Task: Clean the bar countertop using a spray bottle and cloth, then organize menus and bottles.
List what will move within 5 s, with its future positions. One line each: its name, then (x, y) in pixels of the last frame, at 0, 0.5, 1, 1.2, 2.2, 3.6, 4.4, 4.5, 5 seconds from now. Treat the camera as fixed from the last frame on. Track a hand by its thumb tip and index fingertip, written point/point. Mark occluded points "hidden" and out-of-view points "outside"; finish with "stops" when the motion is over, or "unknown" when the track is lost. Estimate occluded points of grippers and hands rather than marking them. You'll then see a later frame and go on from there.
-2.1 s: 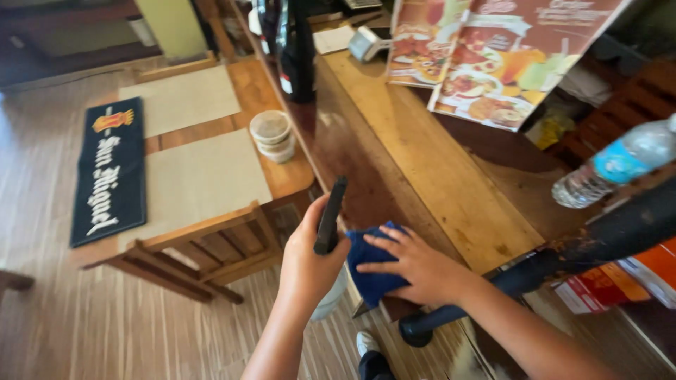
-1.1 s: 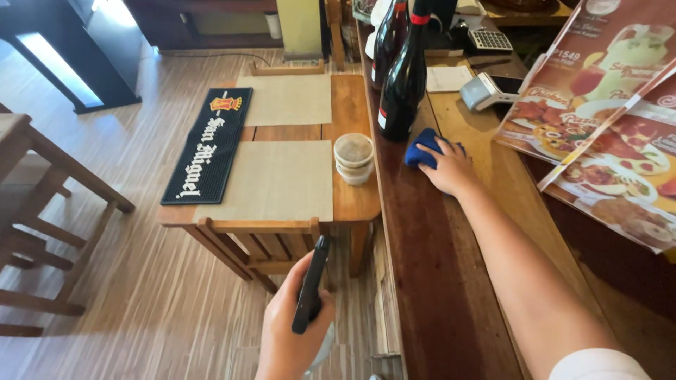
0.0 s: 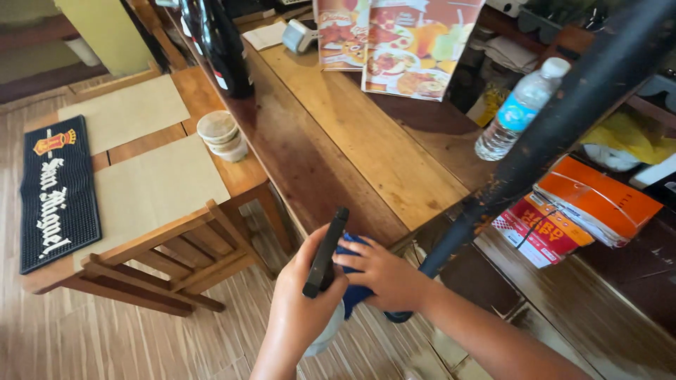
spray bottle with black trigger: (327, 290) (438, 307) (552, 260) (567, 205) (558, 80) (409, 22) (319, 7) (316, 9) (302, 10)
blue cloth: (355, 274) (477, 294) (589, 255) (602, 205) (563, 104) (420, 29) outside outside outside
left hand: (339, 270)/(330, 226) (512, 294)/(506, 244) (659, 225)/(653, 186) (651, 157)/(645, 124) (617, 23)/(607, 1) outside outside outside outside
right hand: (365, 301)/(341, 285) (491, 290)/(476, 282) (626, 238)/(589, 233) (630, 182)/(597, 179) (576, 72)/(556, 79) (427, 3)/(417, 14) outside outside outside

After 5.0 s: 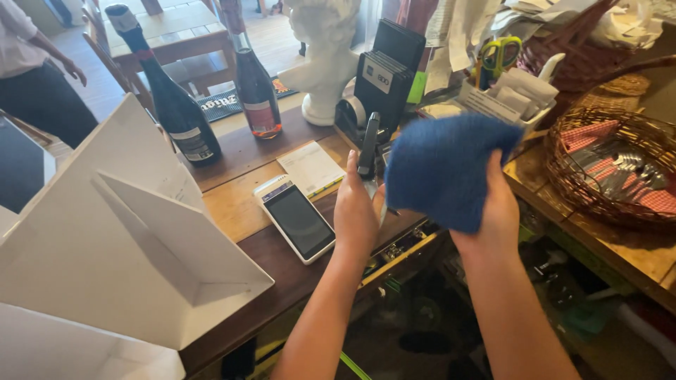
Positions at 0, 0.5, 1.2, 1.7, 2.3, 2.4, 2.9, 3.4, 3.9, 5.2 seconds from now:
spray bottle with black trigger: (373, 190) (377, 189) (368, 188) (372, 206) stops
blue cloth: (446, 169) (376, 137) (375, 135) (382, 135) stops
standing menu board: (74, 348) (74, 348) (74, 348) (74, 348) (74, 348) (74, 348) (33, 312) (21, 273) outside outside
left hand: (386, 184)/(348, 152) (390, 190)/(363, 175) (375, 187)/(320, 157) (353, 182)/(295, 149) outside outside outside outside outside outside
right hand: (500, 154)/(470, 138) (410, 119)/(394, 128) (412, 121)/(398, 118) (448, 140)/(485, 105) outside outside outside (105, 365)/(102, 339) (22, 323)/(20, 308) (44, 280)/(37, 256)

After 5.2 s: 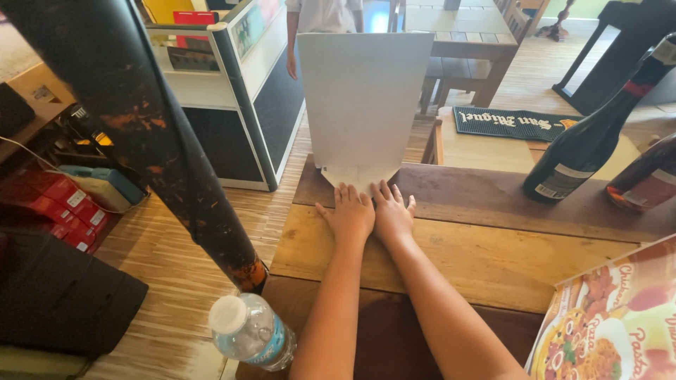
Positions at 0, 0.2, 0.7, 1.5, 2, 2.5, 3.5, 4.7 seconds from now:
standing menu board: (362, 108) (361, 107) (359, 108) (390, 156) stops
left hand: (362, 194)/(348, 185) (360, 195)/(348, 183) (360, 199)/(346, 183) (425, 248)/(406, 210) outside outside outside outside
right hand: (372, 206)/(375, 183) (368, 210)/(372, 183) (367, 214)/(370, 180) (427, 278)/(437, 240) outside outside outside outside

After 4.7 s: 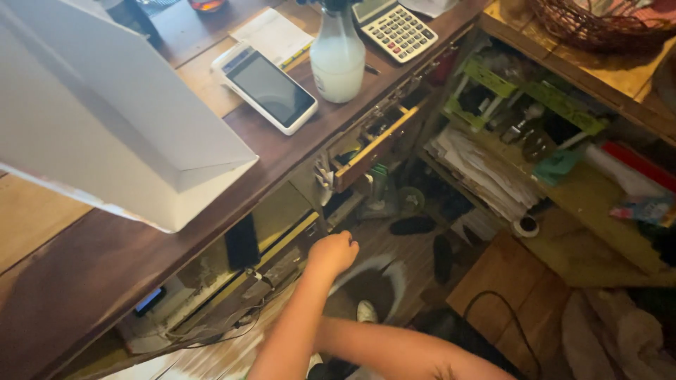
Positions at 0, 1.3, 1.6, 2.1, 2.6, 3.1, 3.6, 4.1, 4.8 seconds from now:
standing menu board: (106, 121) (106, 121) (81, 106) outside outside outside outside stops
white card payment terminal: (266, 88) (266, 88) (266, 88) (266, 88) (266, 88) (266, 88) (266, 88) (203, 104) (27, 148)
left hand: (354, 243)/(346, 242) (263, 144)/(234, 121) (209, 143)/(178, 117) (89, 171)/(51, 152) (69, 215)/(63, 208) (85, 234)/(78, 220) (108, 213)/(99, 192) (212, 125)/(226, 120) (62, 177)/(68, 168)
right hand: (287, 318)/(286, 312) (263, 164)/(258, 143) (203, 157)/(200, 145) (86, 150)/(102, 145) (21, 118)/(46, 121) (13, 121)/(34, 121) (24, 122)/(36, 103) (214, 120)/(243, 65) (80, 171)/(74, 122)

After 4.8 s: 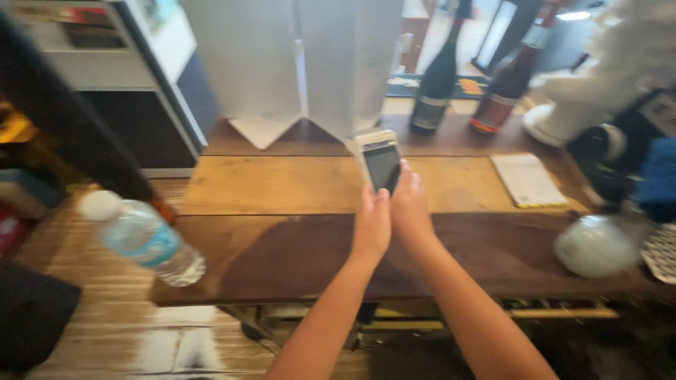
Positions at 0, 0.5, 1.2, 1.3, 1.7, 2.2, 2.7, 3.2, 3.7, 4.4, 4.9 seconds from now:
white card payment terminal: (380, 164) (259, 173) (267, 186) (276, 195) stops
white notepad: (528, 179) (528, 179) (528, 179) (528, 179) (528, 179) (528, 179) (524, 175) (513, 165) (413, 156) (338, 182) (328, 188)
left hand: (382, 192)/(378, 184) (254, 191)/(261, 189) (305, 203)/(270, 187) (354, 209)/(321, 183) (531, 244)/(518, 221) (506, 183)/(503, 187) (512, 170)/(514, 178) (502, 166)/(493, 169) (419, 164)/(406, 160) (366, 187)/(324, 180) (570, 186)/(556, 158)
right hand: (384, 192)/(409, 162) (264, 198)/(280, 168) (323, 197)/(341, 159) (396, 195)/(413, 161) (546, 240)/(552, 224) (524, 189)/(554, 173) (535, 179)/(563, 180) (523, 172)/(543, 172) (433, 162)/(441, 149) (367, 188)/(374, 171) (559, 183)/(567, 157)

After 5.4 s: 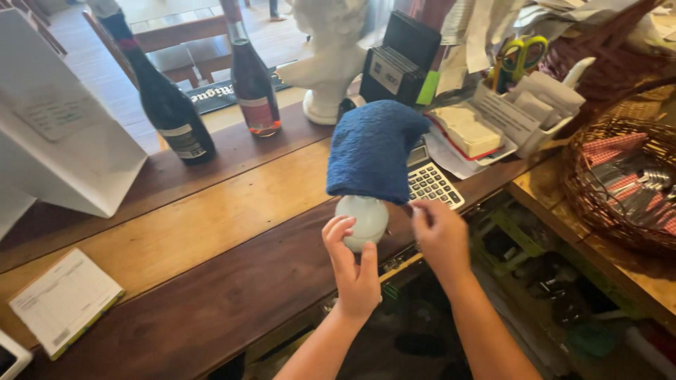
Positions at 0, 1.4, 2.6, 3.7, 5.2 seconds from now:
black pen: (410, 209) (416, 228) hidden hidden hidden
silver calculator: (430, 182) (430, 182) (430, 182) (433, 174) outside
left hand: (370, 244)/(350, 219) (430, 255)/(419, 228) (490, 144)/(477, 122) (442, 186)/(406, 169) outside
right hand: (421, 207)/(419, 202) (429, 268)/(428, 261) (532, 48)/(540, 42) (440, 178)/(450, 179) (215, 349)/(220, 315)

